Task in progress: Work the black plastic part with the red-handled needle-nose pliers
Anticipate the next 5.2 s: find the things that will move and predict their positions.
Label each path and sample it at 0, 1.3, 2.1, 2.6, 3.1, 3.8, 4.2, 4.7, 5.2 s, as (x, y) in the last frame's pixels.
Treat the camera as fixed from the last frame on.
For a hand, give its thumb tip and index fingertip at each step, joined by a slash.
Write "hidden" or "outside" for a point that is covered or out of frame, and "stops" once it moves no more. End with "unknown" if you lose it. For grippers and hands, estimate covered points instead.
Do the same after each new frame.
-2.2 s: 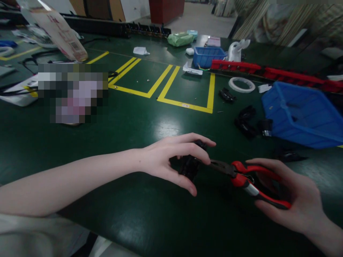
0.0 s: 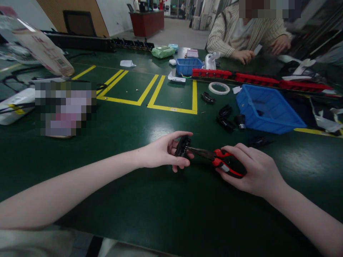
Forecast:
black plastic part: (183, 147) (187, 155) (185, 154) (182, 151) (172, 133) (174, 133) (173, 134) (175, 134) (176, 137)
red-handled needle-nose pliers: (220, 160) (229, 166) (224, 164) (219, 161) (204, 142) (210, 133) (200, 128) (206, 121) (202, 127)
left hand: (190, 165)/(194, 135) (188, 165)/(196, 155) (187, 163)/(195, 152) (186, 156)/(192, 150) (173, 138)/(181, 131) (172, 136)/(181, 127) (174, 137)/(180, 122) (186, 151)/(183, 122) (189, 154)/(186, 120)
right hand: (221, 168)/(223, 150) (232, 175)/(230, 155) (227, 175)/(225, 157) (224, 171)/(221, 153) (206, 153)/(206, 138) (204, 142)/(209, 127) (201, 129)/(196, 123) (205, 122)/(200, 117) (197, 129)/(197, 122)

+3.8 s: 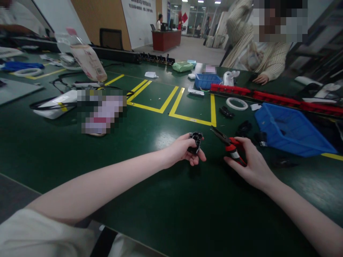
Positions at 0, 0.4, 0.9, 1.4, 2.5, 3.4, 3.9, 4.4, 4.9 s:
black plastic part: (196, 143) (197, 144) (199, 144) (201, 147) (199, 152) (200, 152) (199, 151) (198, 150) (197, 148)
red-handled needle-nose pliers: (232, 147) (222, 141) (228, 135) (224, 141) (220, 145) stops
left hand: (196, 146)/(202, 138) (199, 147)/(202, 133) (213, 163)/(207, 134) (215, 166)/(211, 132) (212, 166)/(206, 144) (215, 164)/(214, 141) (214, 162)/(215, 137) (210, 162)/(212, 128) (210, 163)/(208, 155)
right hand: (225, 156)/(231, 141) (222, 143)/(218, 136) (226, 136)/(223, 131) (218, 142)/(219, 135) (213, 145)/(217, 143) (214, 145)/(216, 144) (214, 146)/(218, 145) stops

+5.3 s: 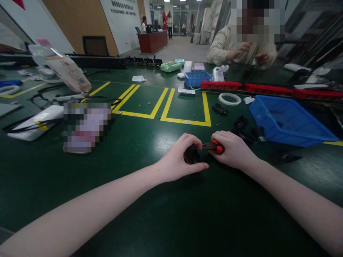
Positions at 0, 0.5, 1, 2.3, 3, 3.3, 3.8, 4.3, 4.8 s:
left hand: (208, 168)/(202, 150) (209, 166)/(199, 140) (208, 174)/(202, 139) (210, 172)/(203, 140) (211, 171)/(205, 142) (211, 176)/(206, 141) (211, 176)/(206, 141) (208, 175)/(205, 139) (209, 174)/(205, 139)
right hand: (211, 149)/(215, 148) (214, 146)/(216, 146) (212, 148)/(215, 147) (212, 144)/(211, 138) (214, 143)/(216, 142) stops

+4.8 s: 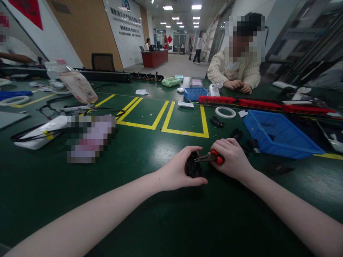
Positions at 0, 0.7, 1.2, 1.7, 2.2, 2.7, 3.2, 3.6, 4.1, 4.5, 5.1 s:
black plastic part: (193, 165) (194, 164) (194, 164) (193, 163) (193, 164) (192, 164) (194, 165) (195, 165) (193, 164) (186, 167) (186, 168)
left hand: (208, 185)/(203, 150) (208, 183)/(203, 149) (209, 183)/(204, 150) (208, 180)/(202, 148) (208, 181)/(202, 149) (209, 181)/(202, 149) (210, 183)/(203, 149) (209, 182)/(203, 150) (207, 180)/(201, 151) (197, 180)/(196, 155) (187, 178)/(192, 159)
right hand: (212, 155)/(213, 155) (213, 154)/(214, 153) (213, 154)/(213, 152) (213, 154)/(214, 151) (214, 154)/(215, 153) (214, 153)/(214, 152) (214, 152)/(215, 152) (212, 152)/(216, 152) (213, 152)/(214, 150) (214, 151)/(217, 147) (208, 151)/(216, 144)

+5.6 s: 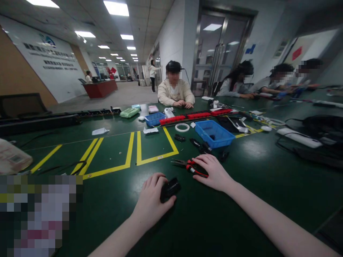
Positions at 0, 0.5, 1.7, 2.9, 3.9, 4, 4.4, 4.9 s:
black plastic part: (169, 190) (172, 190) (172, 180) stops
red-handled needle-nose pliers: (193, 167) (195, 168) (195, 166) (201, 180) stops
left hand: (172, 196)/(170, 186) (176, 198)/(167, 192) (179, 191)/(177, 172) (179, 191)/(177, 168) stops
right hand: (195, 176)/(192, 160) (199, 181)/(200, 163) (201, 176)/(197, 160) (206, 186)/(199, 167) stops

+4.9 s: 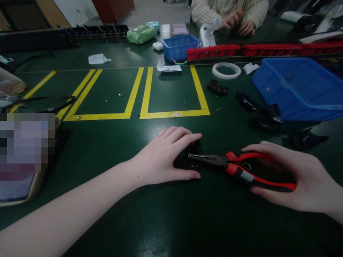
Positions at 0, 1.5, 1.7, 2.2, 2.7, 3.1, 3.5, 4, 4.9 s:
left hand: (200, 177)/(203, 137) (204, 184)/(204, 147) (204, 184)/(205, 148) (204, 184)/(206, 149) (205, 183)/(206, 148) (204, 182)/(205, 149) (204, 181)/(205, 149) (201, 179)/(203, 146) (199, 178)/(204, 136)

